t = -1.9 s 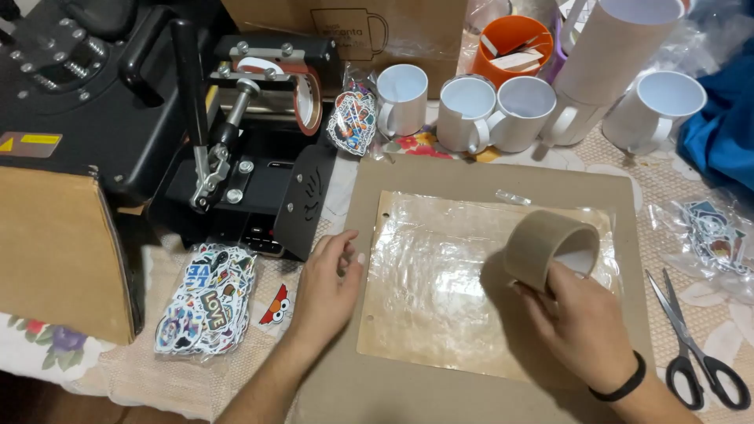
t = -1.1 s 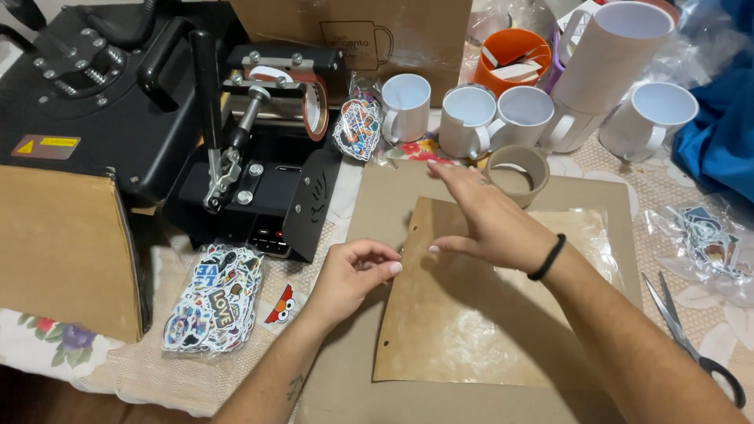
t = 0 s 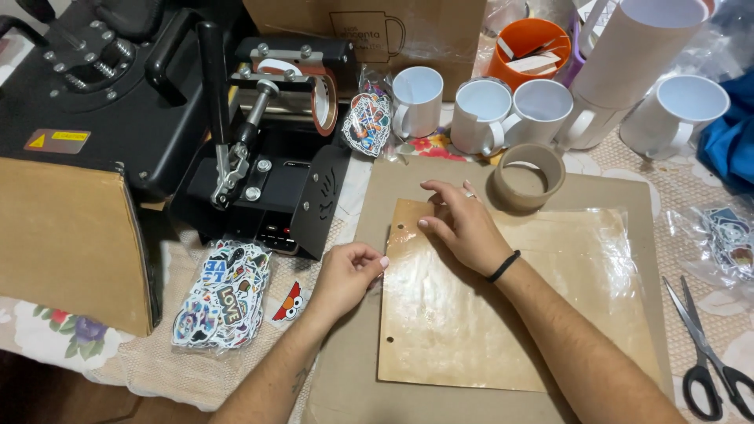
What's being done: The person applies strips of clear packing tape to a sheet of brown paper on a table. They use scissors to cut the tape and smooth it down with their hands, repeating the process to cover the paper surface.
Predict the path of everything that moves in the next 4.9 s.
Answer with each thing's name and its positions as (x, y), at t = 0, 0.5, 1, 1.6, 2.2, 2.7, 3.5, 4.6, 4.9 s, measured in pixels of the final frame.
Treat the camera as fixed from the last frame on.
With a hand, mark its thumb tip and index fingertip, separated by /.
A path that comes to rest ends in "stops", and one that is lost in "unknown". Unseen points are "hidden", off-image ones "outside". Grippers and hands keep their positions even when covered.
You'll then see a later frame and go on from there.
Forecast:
roll of clear packing tape: (528, 177) (528, 177) (528, 177) (528, 177) (528, 177) (528, 177) (528, 301) (498, 332) (487, 342)
sheet of brown paper: (516, 299) (515, 296) (495, 296) stops
left hand: (383, 265)/(386, 264) (385, 245)/(391, 250) (389, 229)/(380, 248) (479, 304)/(462, 244) (426, 265)/(383, 211) (451, 282)/(419, 225) (453, 295)/(478, 274) (440, 319)/(467, 277) (470, 327)/(483, 307)
right hand: (420, 223)/(425, 185) (419, 224)/(422, 185) (572, 315)/(590, 268) (495, 317)/(513, 260) (576, 298)/(648, 250) (543, 230)/(554, 180) (522, 356)/(509, 339) (518, 371)/(509, 345) (459, 387)/(497, 347)

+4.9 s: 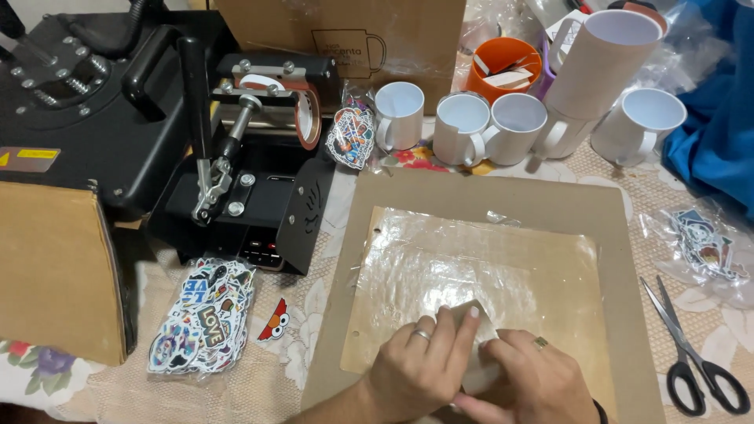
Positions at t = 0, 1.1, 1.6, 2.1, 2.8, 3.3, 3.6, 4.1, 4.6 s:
roll of clear packing tape: (478, 347) (468, 340) (464, 340) (467, 323) (477, 355) (471, 350) stops
left hand: (461, 333)/(473, 312) (451, 317)/(452, 285) (462, 321)/(465, 305) (447, 317)/(451, 287) (462, 338)/(467, 286) (450, 332)/(449, 294) stops
right hand: (452, 396)/(488, 353) (474, 378)/(489, 347) (471, 395)/(501, 351) (483, 365)/(512, 329) (477, 400)/(486, 353) (468, 403)/(499, 342) (470, 400)/(498, 345) (470, 401)/(505, 347) (470, 397)/(499, 350)

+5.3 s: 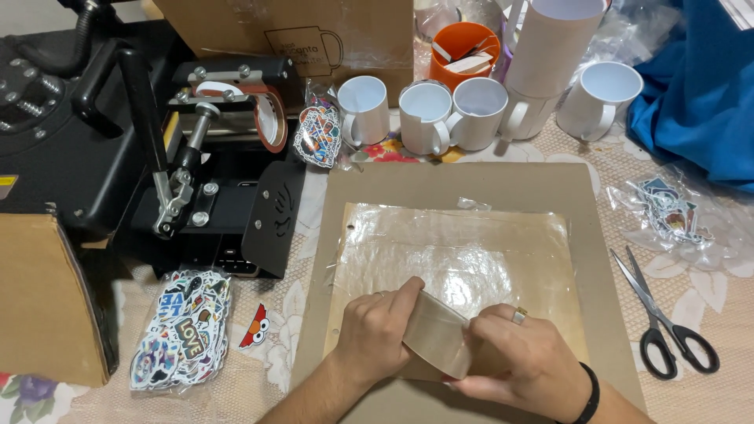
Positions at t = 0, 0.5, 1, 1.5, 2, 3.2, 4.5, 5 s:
roll of clear packing tape: (441, 336) (440, 336) (441, 336) (452, 328) (478, 299) (479, 295) (470, 300) (447, 319)
left hand: (421, 320)/(418, 282) (420, 321)/(418, 283) (417, 321)/(418, 283) (451, 342)/(434, 267) (436, 319)/(436, 302) (424, 303)/(428, 291) (420, 299)/(424, 304) (434, 373)/(411, 243)
right hand: (446, 380)/(472, 334) (448, 381)/(474, 337) (448, 381)/(473, 338) (474, 378)/(473, 342) (449, 349)/(469, 334) (450, 330)/(461, 316) (440, 344)/(456, 326) (489, 350)/(472, 335)

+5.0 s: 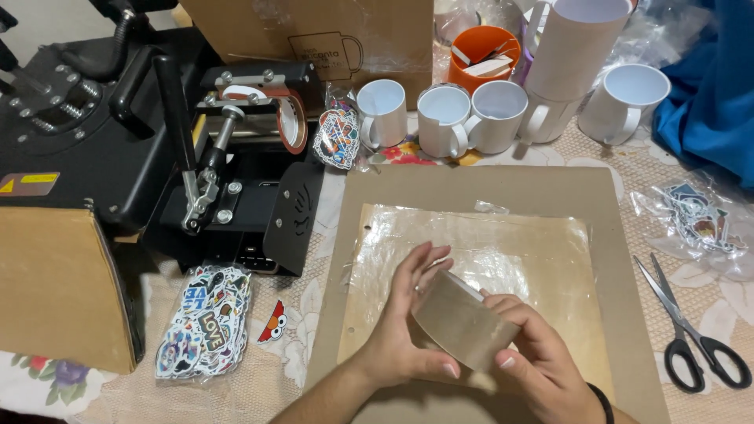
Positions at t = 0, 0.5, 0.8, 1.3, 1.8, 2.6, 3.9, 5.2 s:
left hand: (450, 372)/(428, 244) (479, 373)/(452, 268) (482, 373)/(455, 270) (483, 372)/(455, 272) (482, 368)/(457, 271) (477, 367)/(455, 268) (474, 372)/(459, 274) (479, 365)/(457, 274)
right hand: (505, 353)/(488, 338) (516, 341)/(514, 331) (532, 348)/(509, 334) (537, 349)/(509, 330) (531, 339)/(514, 332) (532, 344)/(535, 344) (534, 358)/(517, 352) (530, 332)/(518, 338)

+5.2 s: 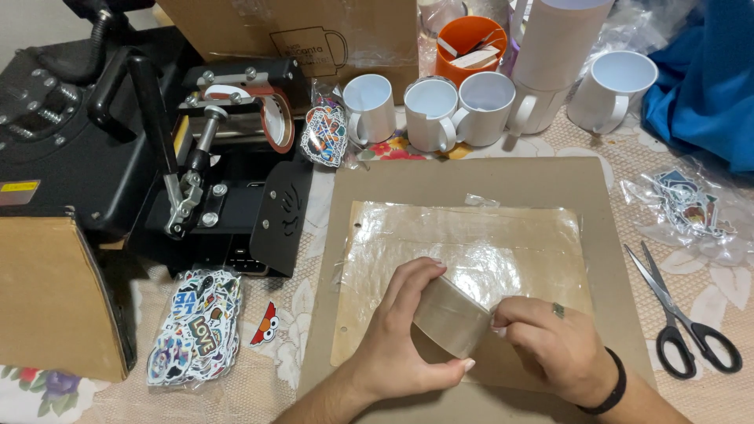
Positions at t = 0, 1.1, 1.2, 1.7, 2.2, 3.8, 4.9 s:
roll of clear packing tape: (452, 317) (477, 298) (475, 298) (477, 296) (465, 336) hidden hidden
left hand: (468, 362)/(444, 271) (437, 305)/(441, 292) (438, 305)/(438, 300) (426, 323)/(432, 331) (375, 280)/(378, 282) (335, 300)/(318, 290) (340, 297)/(324, 290)
right hand: (519, 327)/(508, 333) (456, 346)/(468, 334) (453, 346)/(466, 332) (464, 338)/(486, 328) (488, 392)/(491, 356) unknown

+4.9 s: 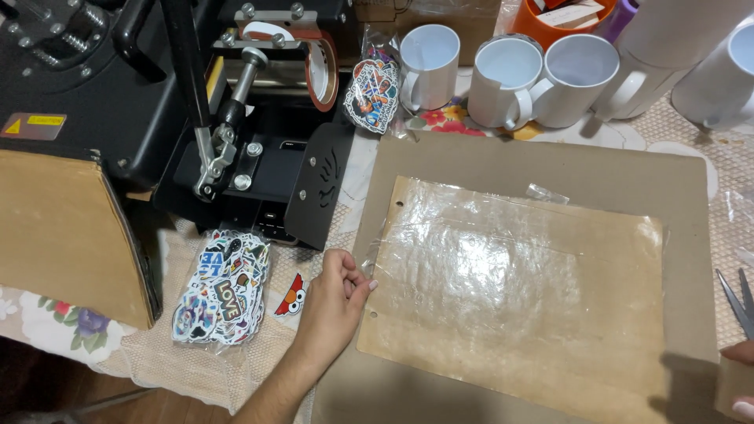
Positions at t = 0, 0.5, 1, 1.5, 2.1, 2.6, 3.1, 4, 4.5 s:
left hand: (371, 282)/(355, 273) (373, 285)/(359, 281) (369, 282)/(364, 288) (417, 330)/(400, 272) (406, 326)/(406, 315) (401, 329)/(411, 309) (402, 323)/(420, 309) (513, 385)/(511, 307) (556, 414)/(566, 330)

